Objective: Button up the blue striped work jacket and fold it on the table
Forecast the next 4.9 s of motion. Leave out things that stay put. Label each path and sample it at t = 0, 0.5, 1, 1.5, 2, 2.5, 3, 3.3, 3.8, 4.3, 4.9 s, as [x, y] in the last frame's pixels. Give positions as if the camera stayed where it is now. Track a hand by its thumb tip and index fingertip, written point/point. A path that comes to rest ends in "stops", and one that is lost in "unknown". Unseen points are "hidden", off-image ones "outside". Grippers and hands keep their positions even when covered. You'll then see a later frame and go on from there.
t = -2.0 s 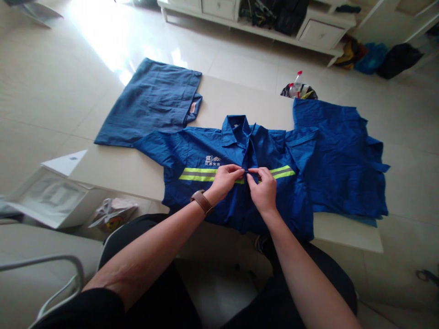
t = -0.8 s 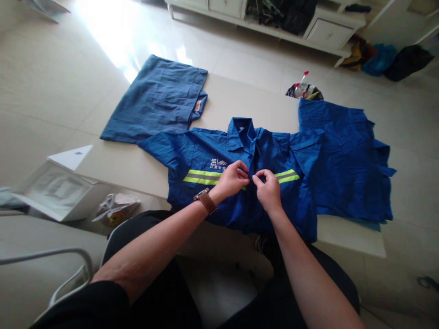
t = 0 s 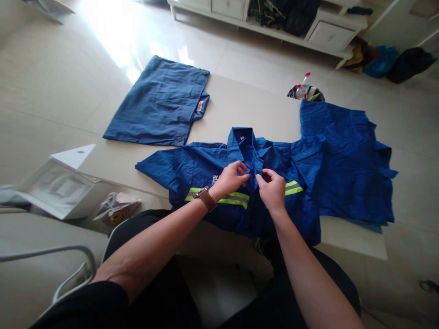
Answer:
left hand: [251, 177]/[249, 173] [248, 173]/[252, 171] [248, 174]/[255, 172] [249, 174]/[254, 172] [254, 173]/[256, 174] [255, 172]/[256, 173] [255, 170]/[253, 171] [256, 170]/[253, 171] [256, 170]/[251, 168] [255, 172]/[245, 164] [253, 175]/[252, 168]

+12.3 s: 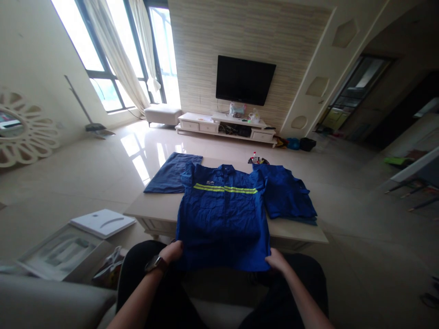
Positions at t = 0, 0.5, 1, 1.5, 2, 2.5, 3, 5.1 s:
blue work jacket with reflective stripes: [224, 215] [223, 216] [223, 204] [223, 202] [224, 202] [225, 203] [224, 202] hidden
left hand: [181, 251]/[183, 253] [183, 252]/[183, 255] [210, 219]/[213, 215] [220, 213]/[223, 212] [220, 216]/[225, 213] [222, 216]/[226, 213] [224, 215]/[226, 213] unknown
right hand: [267, 260]/[264, 254] [268, 269]/[263, 264] [259, 224]/[260, 223] [233, 177]/[232, 171] [230, 180]/[232, 180] [229, 176]/[231, 174] [215, 169]/[217, 168] [236, 217]/[234, 218]

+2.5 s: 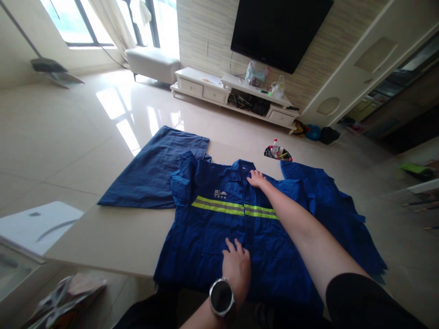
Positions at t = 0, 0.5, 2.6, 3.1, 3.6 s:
right hand: [247, 177]/[249, 173] [229, 165]/[231, 163] [271, 273]/[266, 274] [271, 278]/[266, 280] [271, 285]/[266, 287]

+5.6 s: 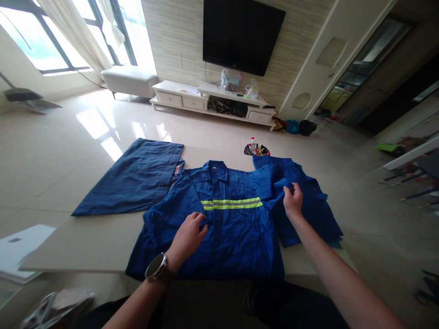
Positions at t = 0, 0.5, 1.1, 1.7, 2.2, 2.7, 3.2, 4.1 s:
left hand: [207, 225]/[210, 220] [213, 231]/[213, 227] [217, 242]/[220, 233] [218, 243]/[220, 235] unknown
right hand: [284, 187]/[280, 188] [255, 232]/[251, 220] [242, 181]/[238, 181] [238, 192]/[241, 183] [235, 214]/[234, 208] [234, 220]/[235, 207] [240, 184]/[243, 177] [243, 217]/[232, 208]

